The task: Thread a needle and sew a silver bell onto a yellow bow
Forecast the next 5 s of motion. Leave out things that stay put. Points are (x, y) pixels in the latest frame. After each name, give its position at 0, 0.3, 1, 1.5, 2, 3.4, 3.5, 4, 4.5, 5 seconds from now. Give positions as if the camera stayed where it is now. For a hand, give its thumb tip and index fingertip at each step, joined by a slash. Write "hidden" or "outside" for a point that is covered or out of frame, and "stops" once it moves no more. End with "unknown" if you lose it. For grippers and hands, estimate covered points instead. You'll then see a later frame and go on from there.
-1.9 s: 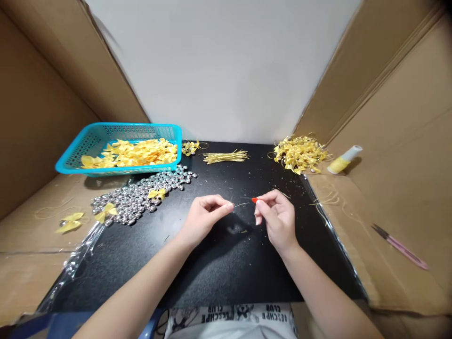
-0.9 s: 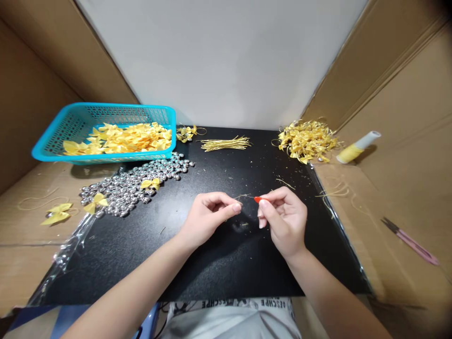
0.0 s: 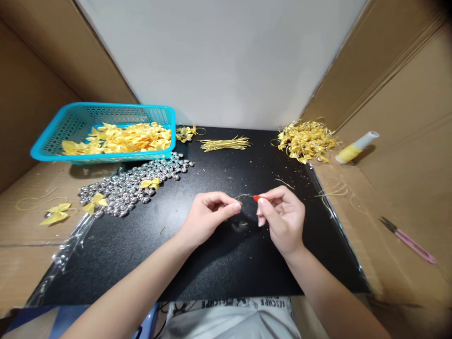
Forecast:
red needle threader: (256, 198) (256, 199) (256, 198) (255, 198) (255, 197) (252, 195) (260, 195) (276, 219) (261, 226) (246, 240)
sewing needle: (242, 202) (241, 202) (241, 203) (241, 202) (241, 202) (225, 191) (221, 189) (237, 198) (237, 209) (229, 225)
left hand: (242, 208)/(238, 211) (243, 207)/(238, 211) (243, 207)/(238, 210) (243, 208)/(238, 210) (242, 207)/(238, 210) (221, 189)/(225, 185) (219, 185)/(220, 182) (237, 194)/(235, 181) (235, 201)/(229, 194) (201, 213)/(206, 203)
right hand: (258, 199)/(261, 203) (259, 199)/(261, 203) (259, 198)/(261, 203) (258, 199)/(261, 203) (258, 199)/(261, 203) (255, 195)/(257, 198) (260, 194)/(263, 199) (277, 222)/(275, 224) (263, 229)/(261, 228) (246, 243)/(248, 240)

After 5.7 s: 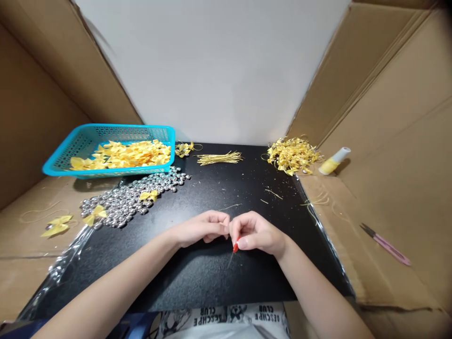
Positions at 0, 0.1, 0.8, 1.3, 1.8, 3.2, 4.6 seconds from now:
red needle threader: (235, 248) (237, 244) (233, 246) (242, 214) (237, 212) (229, 217) (226, 217)
sewing needle: (230, 234) (231, 235) (229, 239) (231, 220) (226, 215) (219, 214) (220, 215)
left hand: (234, 232)/(225, 236) (235, 232)/(225, 240) (237, 240)/(231, 246) (231, 217)/(229, 228) (221, 222)/(230, 207) (217, 217)/(220, 202) (215, 218)/(221, 206)
right hand: (239, 250)/(238, 247) (238, 246)/(238, 244) (233, 246)/(234, 244) (242, 213)/(245, 217) (238, 210)/(243, 215) (230, 216)/(237, 225) (227, 215)/(231, 222)

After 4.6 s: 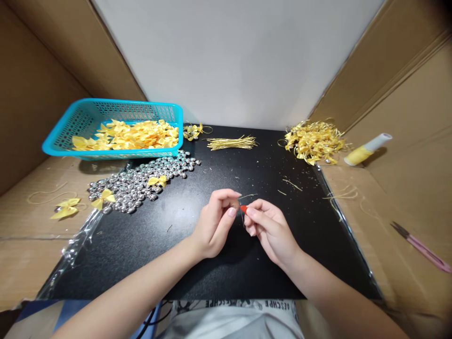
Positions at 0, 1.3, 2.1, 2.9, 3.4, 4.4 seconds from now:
red needle threader: (244, 209) (247, 204) (261, 192) (248, 199) (252, 198) (258, 197)
sewing needle: (237, 207) (241, 205) (241, 209) (244, 202) (240, 198) (233, 185)
thin gold thread: (243, 198) (245, 200) (249, 198) (243, 201) (240, 202) (230, 200)
left hand: (232, 211)/(239, 197) (236, 206)/(238, 210) (238, 207)/(239, 210) (246, 205)/(247, 206) (239, 201)/(239, 207) (227, 188)/(227, 192)
right hand: (246, 208)/(249, 215) (250, 205)/(251, 209) (264, 192)/(264, 196) (249, 201)/(250, 203) (253, 199)/(253, 203) (260, 199)/(260, 202)

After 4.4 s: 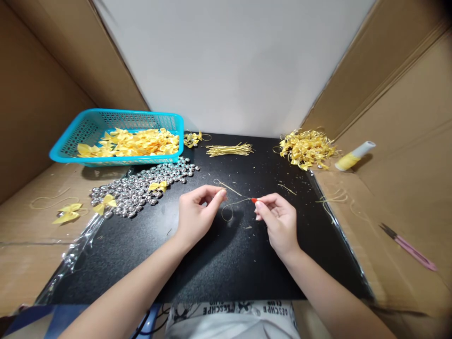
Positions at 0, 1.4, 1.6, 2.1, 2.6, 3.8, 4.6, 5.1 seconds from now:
red needle threader: (254, 201) (245, 205) (244, 206) (272, 193) (286, 184) (351, 204) (381, 213) (381, 213)
sewing needle: (231, 189) (224, 190) (221, 188) (211, 178) (196, 174) (222, 187) (235, 204) (228, 197)
thin gold thread: (228, 202) (228, 204) (226, 204) (231, 183) (219, 189) (231, 196) (239, 203) (234, 199)
left hand: (225, 192)/(225, 196) (229, 192)/(227, 199) (225, 189)/(225, 195) (214, 181)/(215, 185) (196, 170)/(197, 174) (226, 191)/(223, 189) (237, 210)/(234, 216) (228, 197)/(228, 203)
right hand: (255, 202)/(256, 205) (246, 206)/(245, 209) (246, 207)/(245, 209) (274, 192)/(277, 197) (288, 184)/(291, 190) (356, 206)/(347, 204) (279, 204)/(272, 191) (248, 200)/(245, 196)

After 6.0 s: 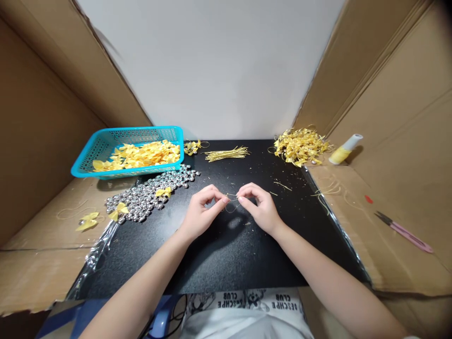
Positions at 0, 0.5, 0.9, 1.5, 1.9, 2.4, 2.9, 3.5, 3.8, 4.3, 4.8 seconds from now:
sewing needle: (229, 197) (226, 199) (229, 205) (226, 199) (219, 197) (219, 196) (225, 196) (219, 179) (231, 172) (229, 168) (228, 165)
thin gold thread: (232, 201) (229, 198) (231, 205) (230, 203) (229, 208) (231, 210) (236, 193) (231, 215) (238, 184) (237, 191) (234, 189)
left hand: (229, 198)/(226, 206) (226, 200)/(223, 210) (230, 206)/(226, 217) (225, 199)/(225, 211) (219, 197)/(219, 207) (219, 195)/(219, 205) (225, 197)/(222, 208) (215, 185)/(214, 188) (230, 177)/(228, 174) (227, 173)/(225, 172) (229, 168)/(225, 172)
right hand: (239, 197)/(240, 202) (232, 205)/(236, 203) (231, 207)/(232, 208) (233, 210)/(237, 212) (233, 215)/(238, 217) (237, 208)/(244, 210) (264, 185)/(272, 198) (241, 217)/(239, 220) (254, 170)/(247, 169) (235, 181)/(230, 166) (234, 174)/(233, 175)

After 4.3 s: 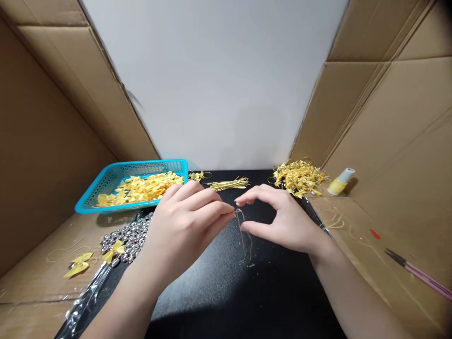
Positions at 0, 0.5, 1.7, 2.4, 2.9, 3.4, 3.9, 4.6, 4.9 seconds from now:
sewing needle: (235, 211) (234, 206) (233, 200) (229, 206) (211, 219) (210, 227) (206, 236) stops
thin gold thread: (244, 235) (240, 230) (237, 220) (241, 224) (239, 226) (241, 233) (239, 242) (221, 241) (260, 243)
left hand: (234, 216)/(232, 214) (235, 209)/(231, 212) (232, 201)/(229, 205) (229, 207)/(223, 211) (214, 221)/(206, 225) (209, 229)/(204, 232) (202, 238)/(201, 236) (265, 246)/(258, 258) (263, 241)/(259, 253)
right hand: (241, 223)/(236, 208) (240, 215)/(238, 215) (240, 205)/(239, 197) (236, 214)/(237, 217) (265, 240)/(266, 243) (272, 245)/(274, 249) (271, 248)/(271, 253) (264, 248)/(265, 254) (276, 235)/(276, 240)

